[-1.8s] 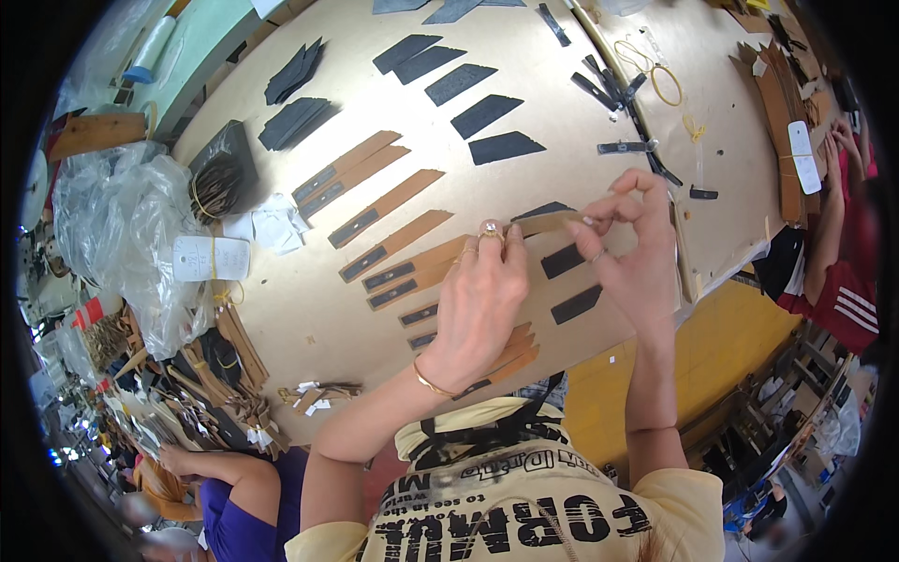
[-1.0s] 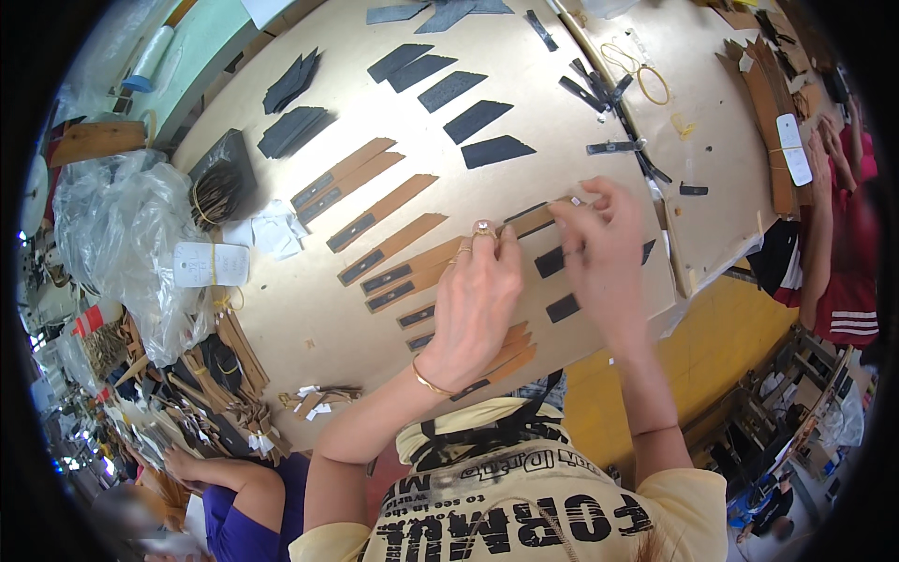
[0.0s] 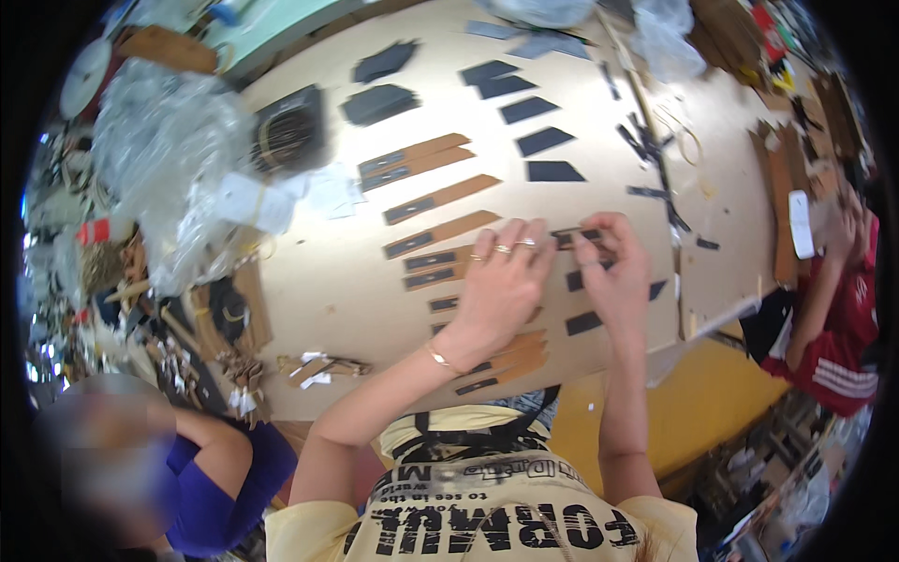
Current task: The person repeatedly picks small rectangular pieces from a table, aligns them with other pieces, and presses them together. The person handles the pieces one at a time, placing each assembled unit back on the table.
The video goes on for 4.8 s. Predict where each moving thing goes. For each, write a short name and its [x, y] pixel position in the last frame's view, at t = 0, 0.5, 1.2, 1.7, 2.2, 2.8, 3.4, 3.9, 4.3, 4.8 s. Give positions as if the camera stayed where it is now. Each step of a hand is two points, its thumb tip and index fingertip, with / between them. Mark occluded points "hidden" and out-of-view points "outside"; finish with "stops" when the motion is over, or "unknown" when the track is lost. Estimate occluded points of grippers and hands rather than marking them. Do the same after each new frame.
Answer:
brown leather strap: [565, 240] [587, 233] [584, 235] [579, 233] [549, 235] [560, 230] [312, 366] [310, 348] stops
small white label: hidden hidden [319, 185] [546, 232] [551, 226] [565, 222] [316, 358] hidden hidden hidden
left hand: [534, 271]/[550, 247] [343, 215]/[332, 199] [329, 205]/[326, 195] [537, 262]/[540, 248] [534, 270]/[543, 249] [462, 345]/[462, 329] [296, 403]/[288, 399] [322, 281]/[310, 256] [365, 275]/[348, 243] [477, 378]/[482, 370]
right hand: [582, 239]/[589, 227] [587, 236]/[593, 225] [582, 235]/[589, 219] [581, 231]/[588, 219] [573, 259]/[569, 223] [595, 226]/[601, 196] [363, 357]/[366, 339] [371, 338]/[370, 325] [570, 364]/[578, 354] [552, 369]/[562, 352]

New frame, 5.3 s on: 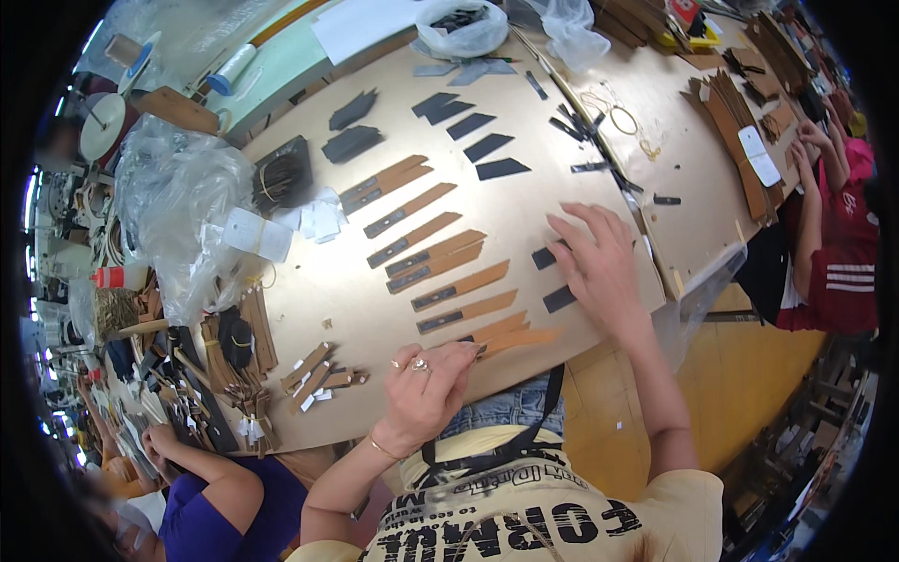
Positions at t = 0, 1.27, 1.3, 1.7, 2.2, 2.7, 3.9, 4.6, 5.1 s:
brown leather strap: [508, 340] [519, 216] [517, 216] [508, 216] [506, 216] [511, 215] stops
black angled patch: [501, 169] [501, 169] [501, 169] [501, 169] [501, 169] [501, 169] [518, 211] [513, 214] hidden
left hand: [464, 360]/[470, 350] [495, 244]/[494, 241] [495, 243]/[494, 241] [487, 244]/[489, 237] [489, 240]/[490, 233] [487, 261]/[502, 234] [488, 262]/[499, 231] [482, 242]/[494, 218] [499, 245]/[503, 210]
right hand: [555, 249]/[554, 220] [534, 221]/[537, 177] [533, 219]/[535, 174] [526, 223]/[528, 181] [527, 226]/[531, 180] [526, 228]/[530, 180] [559, 209]/[571, 181] [542, 242]/[526, 211] [521, 220]/[521, 212]

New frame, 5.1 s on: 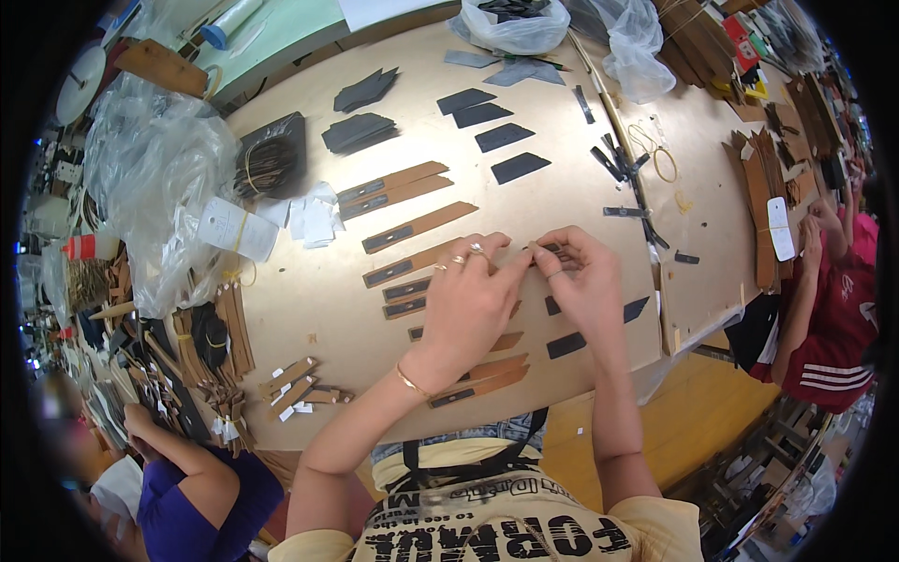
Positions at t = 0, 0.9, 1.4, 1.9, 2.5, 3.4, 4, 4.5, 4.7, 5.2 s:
brown leather strap: [541, 254] [550, 245] [555, 247] [551, 242] [547, 246] [551, 243] [527, 249] [565, 236] [554, 219] [291, 379]
small white label: hidden hidden hidden hidden [529, 251] [526, 244] [520, 238] [406, 304] [365, 328] [283, 375]
left hand: [512, 279]/[525, 244] [512, 290]/[512, 257] [518, 290]/[523, 258] [327, 208]/[328, 178] [492, 269]/[509, 249] [501, 267]/[510, 240] [470, 253]/[502, 225] [511, 262]/[531, 217] [504, 352]/[514, 318] outside
right hand: [539, 253]/[540, 243] [556, 233]/[558, 233] [559, 233]/[562, 233] [561, 230]/[564, 234] [553, 233]/[554, 235] [555, 232]/[556, 237] [535, 280]/[520, 252] [562, 242]/[572, 217] [579, 232]/[588, 227] [309, 372]/[304, 347]

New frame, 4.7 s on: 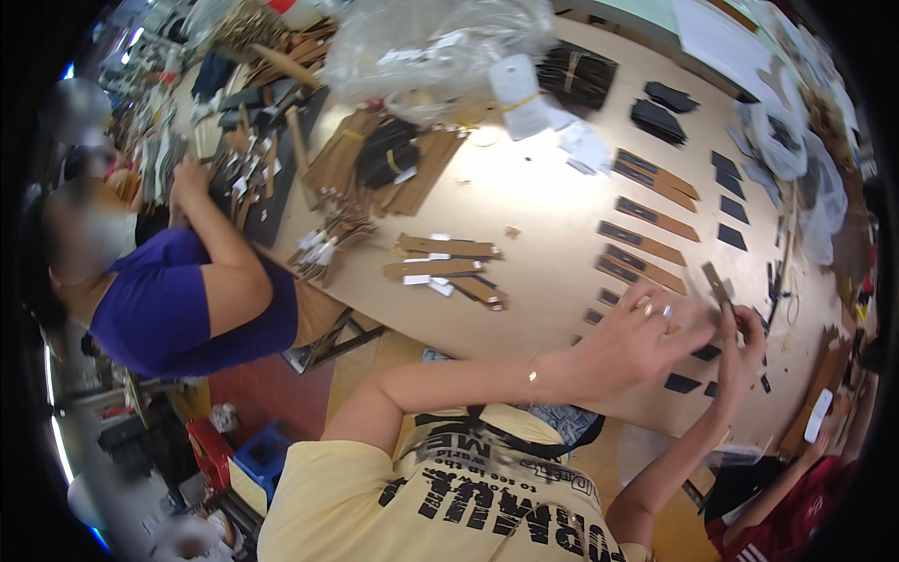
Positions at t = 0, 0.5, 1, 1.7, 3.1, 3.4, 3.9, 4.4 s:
brown leather strap: [719, 289] [450, 252] [458, 254] [458, 254] hidden hidden hidden hidden
brown leather strap: [610, 375] [610, 375] [610, 375] [613, 377] [706, 317] [709, 337] [723, 301] [715, 283]
black angled patch: [729, 183] [729, 183] [729, 183] [729, 183] hidden [715, 234] [728, 241] [728, 241]
black angled patch: [725, 166] [725, 166] [725, 166] [725, 166] [708, 192] [717, 218] [724, 221] [724, 221]
small white label: [567, 260] [445, 243] [446, 239] [446, 239] hidden hidden hidden hidden
left hand: [657, 355]/[700, 331] outside [347, 472]/[357, 487] [555, 371]/[573, 364] [646, 311]/[647, 307] [662, 322]/[668, 321] [698, 289]/[696, 285] [688, 278]/[683, 278]
right hand: [725, 311]/[730, 312] [473, 259]/[487, 234] [576, 235]/[588, 221] [624, 417]/[638, 406] [686, 218]/[701, 180] [699, 263]/[712, 226] [721, 310]/[726, 295] [717, 293]/[727, 280]

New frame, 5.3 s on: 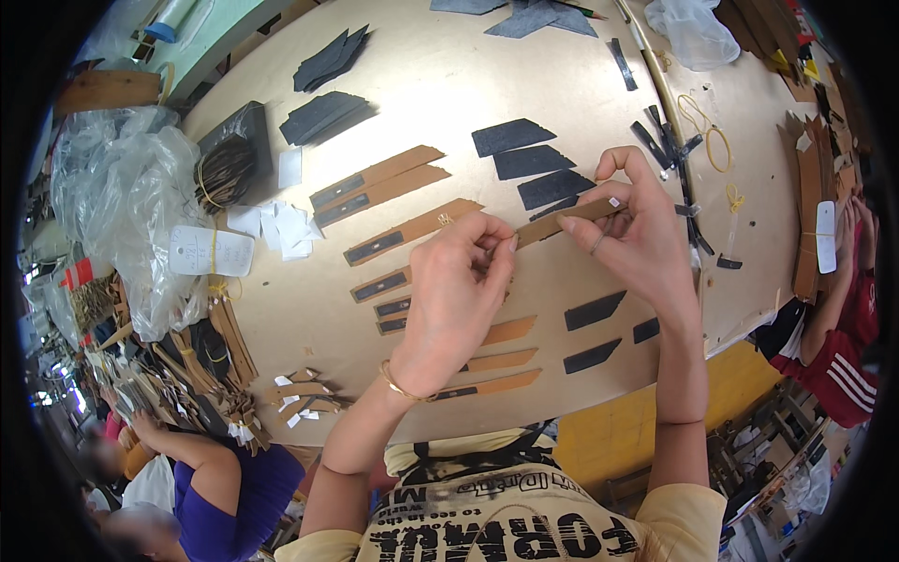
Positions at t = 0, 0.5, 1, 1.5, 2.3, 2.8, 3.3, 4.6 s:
brown leather strap: [559, 221] [568, 216] [566, 216] [562, 216] [570, 209] [573, 211] [567, 210] [575, 204]
left hand: [509, 246]/[506, 241] [505, 274]/[526, 229] [505, 278]/[520, 224] [505, 277]/[525, 227] [521, 241]/[521, 219] [518, 262]/[539, 224] [520, 265]/[532, 222] [511, 251]/[518, 225]
right hand: [569, 221]/[598, 182] [564, 222]/[594, 188] [594, 213]/[621, 190] [588, 214]/[629, 186] [539, 256]/[539, 205] [572, 211]/[580, 173] [572, 210]/[584, 172] [568, 201]/[580, 160]

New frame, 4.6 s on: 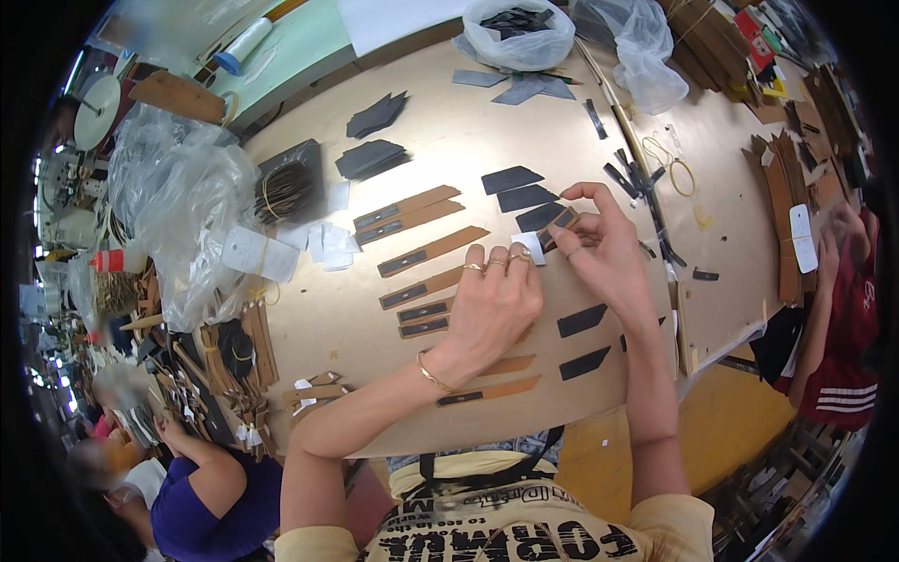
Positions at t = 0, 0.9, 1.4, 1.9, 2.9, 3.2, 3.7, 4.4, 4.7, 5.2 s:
brown leather strap: [559, 228] [549, 226] [540, 240] [568, 220] [330, 385] stops
brown leather strap: [489, 392] [489, 392] [489, 392] [489, 392] [489, 392] [489, 392] [489, 392] [564, 356] [529, 295] [520, 351]
small white label: [530, 246] [526, 234] [534, 230] [451, 287] [320, 378] stops
left hand: [513, 274]/[518, 252] [521, 265]/[531, 246] [446, 330]/[454, 316] [281, 384]/[272, 375] [326, 251]/[317, 229] [330, 247]/[325, 241] [305, 280]/[300, 258] [544, 370]/[552, 343] [515, 319]/[514, 285] [487, 377]/[500, 365]
right hand: [556, 230]/[565, 197] [557, 256]/[553, 199] [547, 276]/[533, 227] [601, 228]/[613, 214] [485, 324]/[490, 307] [515, 317]/[520, 300] [552, 341]/[549, 319] [590, 365]/[588, 331] [582, 268]/[582, 223] [553, 261]/[561, 229]

